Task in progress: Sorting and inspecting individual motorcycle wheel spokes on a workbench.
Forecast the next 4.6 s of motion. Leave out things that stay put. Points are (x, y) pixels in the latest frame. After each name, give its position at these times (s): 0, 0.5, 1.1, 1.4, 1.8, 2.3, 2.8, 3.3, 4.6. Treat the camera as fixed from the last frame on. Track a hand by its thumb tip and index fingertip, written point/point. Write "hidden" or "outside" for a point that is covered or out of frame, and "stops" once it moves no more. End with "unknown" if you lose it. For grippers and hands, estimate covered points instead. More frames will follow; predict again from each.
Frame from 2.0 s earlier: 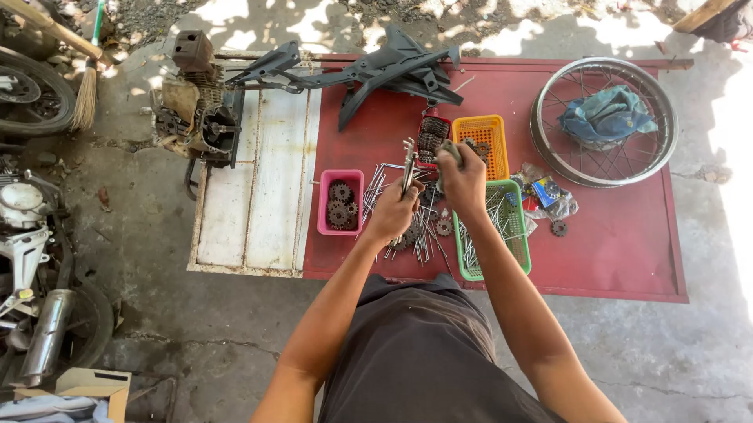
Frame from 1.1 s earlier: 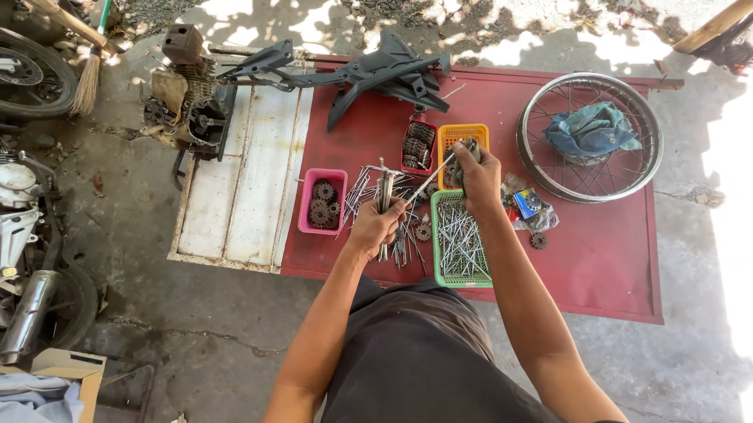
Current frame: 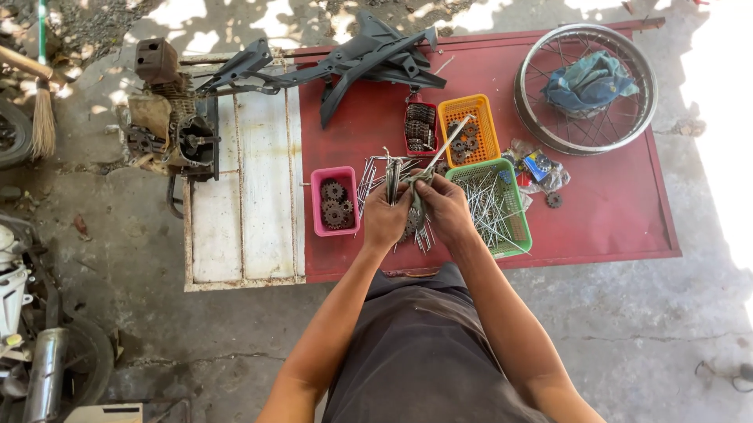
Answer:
olive-green cleaning rag: (420, 188) (460, 182) (503, 165) (494, 174) (441, 189) (474, 162) (480, 182) (488, 204) (473, 184)
bundle of metal spokes: (392, 183) (439, 180) (476, 200) (465, 217) (413, 186) (418, 216) (460, 191) (460, 218) (437, 219)
single metal spoke: (444, 148) (476, 132) (512, 147) (497, 165) (446, 137) (454, 192) (492, 151) (489, 173) (468, 190)
left hand: (414, 191)/(415, 196) (457, 198)/(456, 202) (496, 207)/(501, 209) (482, 225)/(487, 229) (445, 198)/(441, 201) (436, 232)/(438, 236) (486, 209)/(484, 209) (494, 232)/(489, 232) (454, 244)/(453, 236)
right hand: (417, 184)/(415, 171) (450, 178)/(449, 176) (499, 144)/(490, 151) (492, 154)/(484, 161) (434, 175)/(431, 180) (481, 145)/(479, 147) (480, 162)/(474, 170) (482, 188)/(480, 195) (474, 167)/(469, 170)

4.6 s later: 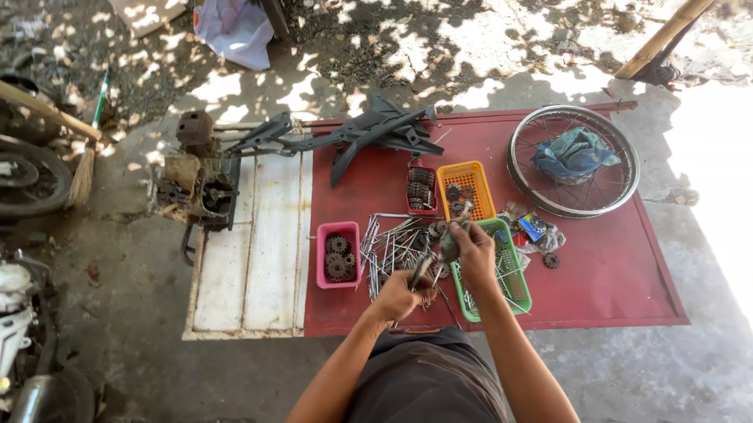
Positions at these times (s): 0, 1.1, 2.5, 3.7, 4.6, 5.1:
olive-green cleaning rag: (452, 239) (534, 257) (456, 234) (463, 233) (483, 218) (503, 242)
bundle of metal spokes: (419, 271) (489, 267) (428, 234) (431, 260) (441, 268) (470, 276)
single metal spoke: hidden hidden (472, 205) (473, 217) (477, 241) (502, 231)
left hand: (435, 297)/(435, 289) (495, 265)/(508, 271) (445, 243)/(448, 245) (454, 281)/(456, 279) (469, 294)/(458, 290) (494, 292)/(494, 290)
right hand: (452, 223)/(448, 226) (529, 245)/(525, 249) (457, 231)/(450, 213) (461, 219)/(452, 220) (489, 198)/(480, 218) (496, 218)/(492, 235)

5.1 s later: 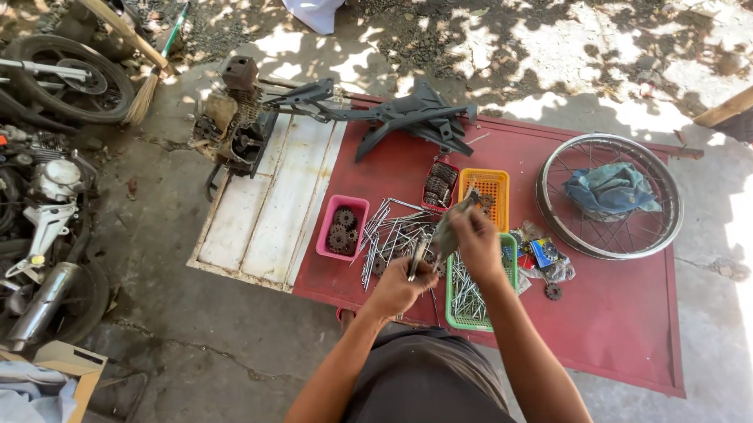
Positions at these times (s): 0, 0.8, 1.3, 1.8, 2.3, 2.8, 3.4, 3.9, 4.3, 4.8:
olive-green cleaning rag: (449, 231) (419, 223) (435, 230) (419, 262) (398, 251) (461, 284) (503, 270) (457, 223) (489, 196) (470, 206)
bundle of metal spokes: (416, 260) (381, 261) (403, 255) (392, 263) (378, 261) (442, 281) (464, 264) (432, 249) (364, 234) (401, 223)
single metal spoke: (454, 222) (409, 241) (444, 218) (431, 225) (412, 230) (470, 269) hidden hidden hidden hidden
single metal spoke: hidden hidden hidden hidden hidden hidden hidden hidden (433, 214) (435, 195)
left hand: (435, 280)/(435, 278) (390, 282)/(392, 282) (423, 276)/(420, 278) (423, 278)/(418, 282) (391, 281)/(395, 275) (454, 308)/(455, 302) (472, 263)/(476, 283) (435, 259)/(427, 275) (373, 235)/(384, 241) (416, 223)/(426, 227)
right hand: (447, 207)/(442, 224) (428, 205)/(417, 213) (434, 210)/(427, 219) (411, 257)/(407, 262) (398, 240)/(394, 245) (461, 276)/(461, 278) (510, 262)/(508, 265) (446, 230)/(448, 234) (476, 182)/(479, 200) (476, 190)/(466, 193)

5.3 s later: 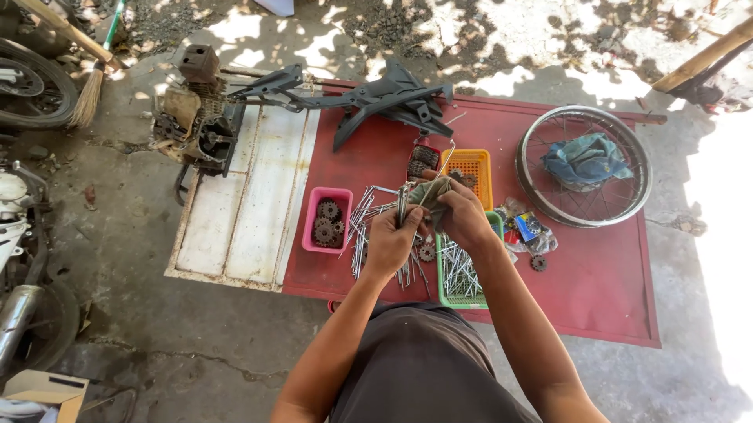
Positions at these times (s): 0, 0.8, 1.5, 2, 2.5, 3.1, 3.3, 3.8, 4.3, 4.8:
olive-green cleaning rag: (431, 197) (422, 197) (422, 188) (388, 214) (419, 182) (417, 192) (382, 214) (404, 213) (419, 203) (425, 192)
bundle of metal spokes: (402, 208) (394, 202) (385, 220) (364, 207) (381, 225) (378, 230) (364, 208) (387, 220) (393, 211) (397, 204)
single metal spoke: (435, 180) (437, 174) (422, 193) (399, 180) (416, 203) (413, 208) (398, 185) (419, 190) (435, 186) (438, 189)
left hand: (421, 210)/(431, 216) (409, 211)/(408, 231) (407, 232)/(409, 232) (403, 230)/(396, 216) (406, 245)/(400, 244) (398, 247)/(398, 247) (401, 230)/(396, 224) (413, 232)/(414, 238) (432, 229)/(422, 230) (423, 226)/(417, 229)
right hand: (437, 202)/(426, 170) (422, 190)/(420, 180) (429, 170)/(420, 176) (409, 195)/(381, 191) (433, 161)/(414, 169) (435, 172)/(418, 178) (390, 199)/(378, 210) (416, 194)/(403, 203) (429, 186)/(418, 193) (435, 169)/(422, 179)

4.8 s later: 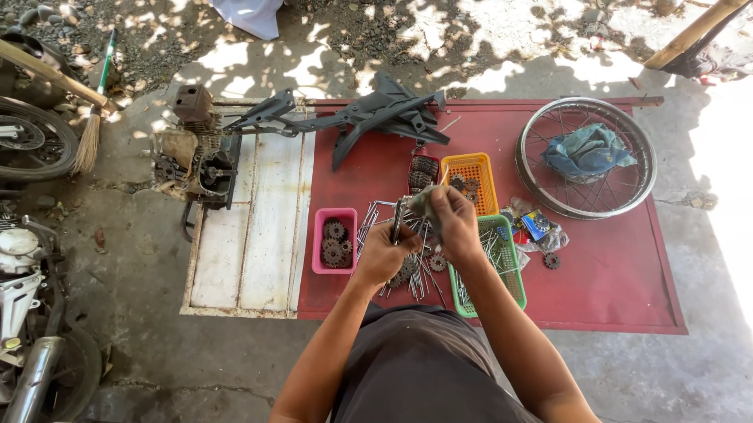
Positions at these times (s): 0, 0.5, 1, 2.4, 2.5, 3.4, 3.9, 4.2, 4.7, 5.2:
olive-green cleaning rag: (424, 207) (435, 218) (435, 235) (452, 237) (454, 228) (423, 217) (416, 214) (403, 216) (405, 193) (418, 222)
bundle of metal spokes: (397, 222) (403, 230) (414, 245) (434, 247) (433, 238) (387, 226) (388, 231) (374, 211) (368, 219) (398, 231)
single metal spoke: (435, 202) (445, 213) (446, 219) hidden hidden hidden hidden hidden hidden hidden
single metal spoke: hidden hidden hidden hidden hidden (414, 205) (423, 199) (416, 178) (405, 198) (439, 199)
left hand: (425, 241)/(419, 245) (430, 247)/(428, 244) (441, 266)/(441, 258) (440, 249)/(446, 259) (437, 240)/(444, 251) (404, 227)/(410, 234) (410, 235)/(412, 242) (411, 212)/(404, 219) (391, 235)/(388, 238) (416, 241)/(416, 250)
right hand: (431, 184)/(419, 194) (444, 197)/(431, 205) (441, 224)/(434, 229) (453, 219)/(446, 228) (453, 212)/(445, 221) (443, 197)/(427, 200) (433, 198)/(421, 197) (420, 210)/(404, 211) (413, 173)/(402, 173) (428, 212)/(417, 213)

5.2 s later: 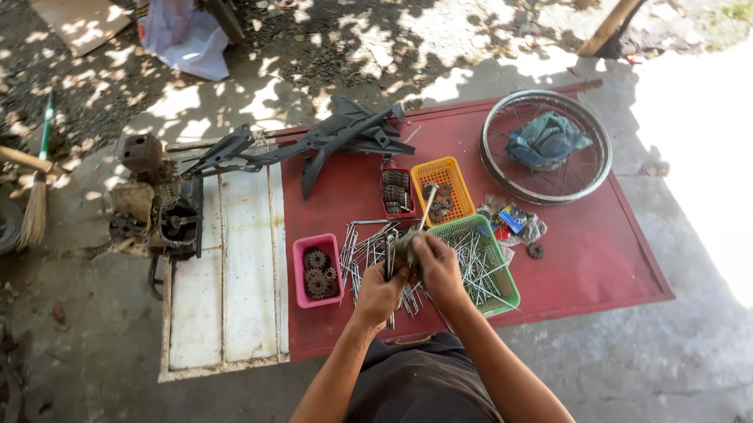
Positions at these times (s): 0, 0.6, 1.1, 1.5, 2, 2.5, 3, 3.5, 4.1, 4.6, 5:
olive-green cleaning rag: (407, 248) (453, 240) (418, 241) (405, 262) (509, 287) (519, 279) (472, 253) (414, 279) (422, 298) (525, 265) (508, 296)
bundle of metal spokes: (389, 261) (428, 290) (401, 295) (383, 291) (485, 285) (495, 293) (450, 307) (386, 294) (395, 286) (489, 313) (487, 309)
single metal spoke: (422, 222) (459, 246) (423, 264) (411, 268) (506, 258) hidden hidden hidden hidden hidden hidden
single metal spoke: hidden hidden hidden hidden hidden hidden (471, 280) (423, 263) (443, 272) (518, 289) (511, 263)
left hand: (408, 268)/(411, 277) (466, 297)/(461, 298) (421, 307)/(427, 308) (409, 314)/(402, 310) (504, 301)/(504, 309) (495, 285)/(512, 290) (463, 302)/(472, 316) (415, 309)/(411, 310) (435, 307)/(426, 302) (514, 329)/(518, 335) (521, 312)/(517, 321)
right hand: (415, 237)/(404, 240) (452, 217)/(441, 217) (421, 224)/(412, 221) (412, 256)/(406, 253) (506, 281)/(501, 278) (530, 266)/(519, 267) (477, 239)/(470, 239) (418, 266)/(411, 265) (423, 290)/(418, 289) (536, 249)/(523, 248) (506, 280)/(506, 289)

